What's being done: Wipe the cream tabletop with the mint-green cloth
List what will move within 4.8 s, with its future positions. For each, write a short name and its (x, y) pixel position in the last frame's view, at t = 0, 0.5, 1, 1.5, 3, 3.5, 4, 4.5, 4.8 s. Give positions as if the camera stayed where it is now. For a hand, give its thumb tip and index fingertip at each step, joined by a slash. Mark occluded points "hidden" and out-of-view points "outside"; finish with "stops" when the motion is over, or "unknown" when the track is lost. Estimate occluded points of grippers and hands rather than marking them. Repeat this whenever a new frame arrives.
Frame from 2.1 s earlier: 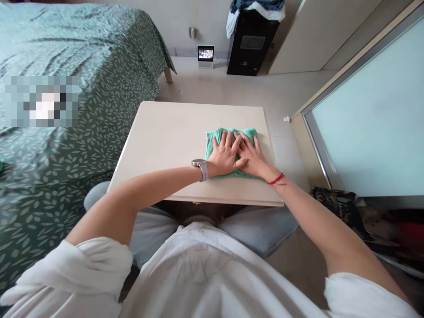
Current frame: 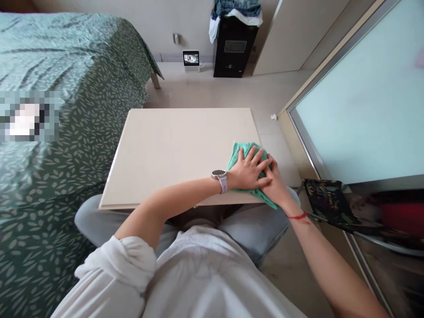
mint-green cloth: (252, 173) (233, 168) (223, 122) (220, 130) (203, 122) (203, 150) (198, 180) (192, 128) (191, 122)
left hand: (269, 181)/(270, 160) (242, 174)/(238, 152) (229, 120)/(227, 109) (226, 133)/(223, 120) (208, 119)/(207, 109) (212, 158)/(207, 138) (214, 182)/(203, 164) (201, 121)/(199, 115) (189, 113)/(195, 112)
right hand: (255, 177)/(257, 153) (231, 173)/(227, 149) (221, 122)/(219, 111) (217, 135)/(216, 120) (200, 122)/(199, 110) (197, 157)/(199, 139) (195, 183)/(192, 162) (185, 131)/(185, 115) (184, 122)/(187, 111)

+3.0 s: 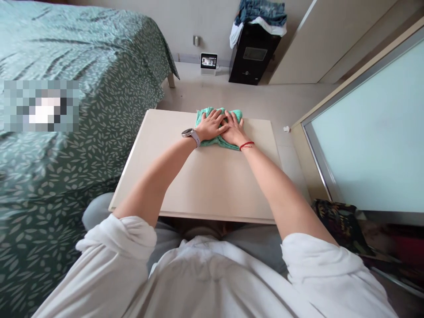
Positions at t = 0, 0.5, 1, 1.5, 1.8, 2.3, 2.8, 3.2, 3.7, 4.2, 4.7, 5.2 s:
mint-green cloth: (219, 128) (217, 158) (210, 189) (208, 134) (207, 127) (201, 161) (201, 194) (202, 145) (201, 128) (192, 167) (182, 188) (183, 132)
left hand: (226, 127)/(225, 116) (227, 168)/(223, 146) (228, 195)/(216, 173) (219, 128)/(216, 121) (206, 118)/(212, 117) (211, 162)/(205, 147) (216, 200)/(208, 177) (210, 142)/(208, 130) (207, 124)/(206, 115) (200, 168)/(198, 152) (193, 189)/(189, 169) (191, 127)/(189, 117)
right hand: (216, 128)/(216, 116) (211, 164)/(213, 146) (207, 191)/(205, 169) (200, 136)/(202, 119) (200, 126)/(204, 115) (201, 167)/(196, 147) (200, 200)/(194, 173) (198, 147)/(197, 130) (194, 129)/(198, 116) (190, 172)/(188, 152) (178, 193)/(174, 166) (178, 132)/(179, 117)

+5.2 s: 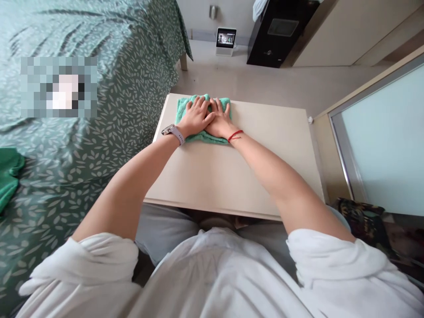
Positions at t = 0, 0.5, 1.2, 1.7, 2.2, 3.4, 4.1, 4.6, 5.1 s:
mint-green cloth: (203, 119) (202, 121) (187, 180) (183, 119) (184, 110) (185, 161) (199, 110) (201, 138) (210, 185)
left hand: (213, 114)/(211, 103) (211, 119)/(210, 106) (198, 182)/(194, 160) (191, 112)/(190, 103) (187, 101)/(186, 96) (196, 159)/(192, 142) (209, 101)/(208, 96) (211, 135)/(207, 123) (228, 190)/(215, 165)
right hand: (198, 119)/(199, 103) (198, 123)/(200, 106) (182, 184)/(179, 158) (177, 119)/(178, 103) (175, 108)/(177, 96) (182, 165)/(179, 143) (197, 106)/(197, 97) (199, 141)/(197, 124) (208, 193)/(202, 165)

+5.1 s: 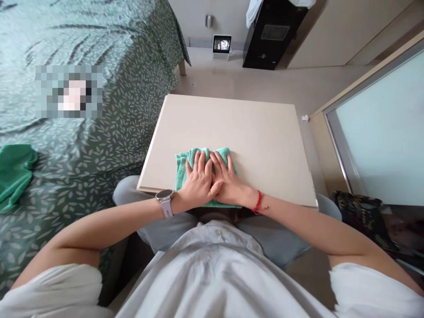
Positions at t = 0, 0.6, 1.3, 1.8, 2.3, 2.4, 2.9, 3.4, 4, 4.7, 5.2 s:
mint-green cloth: (207, 177) (217, 117) (218, 138) (227, 182) (235, 130) (234, 121) (233, 115) (239, 164) (248, 151) (252, 116) (255, 161)
left hand: (223, 180)/(211, 159) (230, 110)/(225, 102) (228, 136)/(224, 123) (246, 189)/(235, 165) (247, 125)/(240, 113) (246, 117)/(240, 105) (244, 111)/(240, 100) (254, 167)/(247, 147) (266, 153)/(255, 133) (262, 110)/(258, 97) (269, 165)/(261, 142)
right hand: (205, 185)/(199, 158) (212, 117)/(213, 101) (215, 142)/(214, 124) (227, 190)/(221, 164) (230, 132)/(229, 112) (230, 124)/(229, 105) (229, 117)/(229, 102) (238, 170)/(234, 148) (247, 156)/(242, 137) (251, 115)/(248, 103) (251, 168)/(249, 142)

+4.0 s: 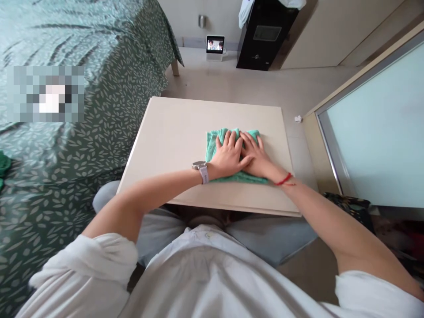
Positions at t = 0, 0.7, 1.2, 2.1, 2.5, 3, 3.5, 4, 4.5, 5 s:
mint-green cloth: (235, 155) (239, 119) (241, 166) (254, 122) (255, 124) (262, 180) (270, 176) (267, 125) (263, 133) (239, 182)
left hand: (251, 157)/(241, 137) (248, 114)/(245, 100) (254, 170)/(246, 146) (262, 122)/(261, 105) (261, 124)/(259, 109) (273, 189)/(271, 163) (284, 181)/(281, 156) (279, 122)/(278, 109) (272, 133)/(271, 118) (249, 193)/(246, 167)
right hand: (233, 160)/(229, 140) (238, 118)/(235, 106) (238, 172)/(235, 146) (254, 124)/(250, 110) (253, 125)/(250, 111) (262, 184)/(258, 158) (270, 177)/(269, 151) (266, 124)/(263, 108) (263, 134)/(261, 117) (239, 187)/(235, 161)

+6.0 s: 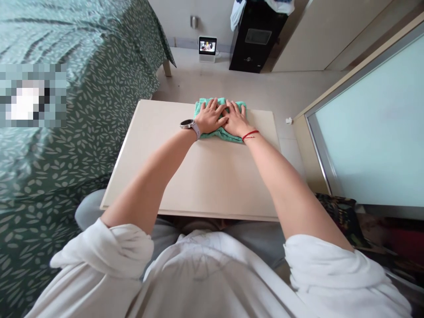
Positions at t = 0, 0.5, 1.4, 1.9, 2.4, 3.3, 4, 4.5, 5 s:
mint-green cloth: (221, 120) (213, 153) (204, 133) (203, 123) (194, 182) (186, 122) (181, 144) (167, 186) (166, 129)
left hand: (225, 119)/(225, 106) (217, 158)/(216, 140) (208, 129)/(207, 120) (207, 122)/(206, 113) (199, 189)/(196, 172) (189, 115)/(190, 110) (184, 142)/(184, 125) (167, 191)/(170, 163) (168, 125)/(173, 109)
right hand: (216, 119)/(215, 107) (211, 159)/(209, 140) (195, 131)/(194, 115) (196, 122)/(196, 109) (185, 184)/(181, 162) (177, 118)/(177, 105) (173, 143)/(173, 125) (156, 189)/(153, 164) (157, 126)/(158, 110)

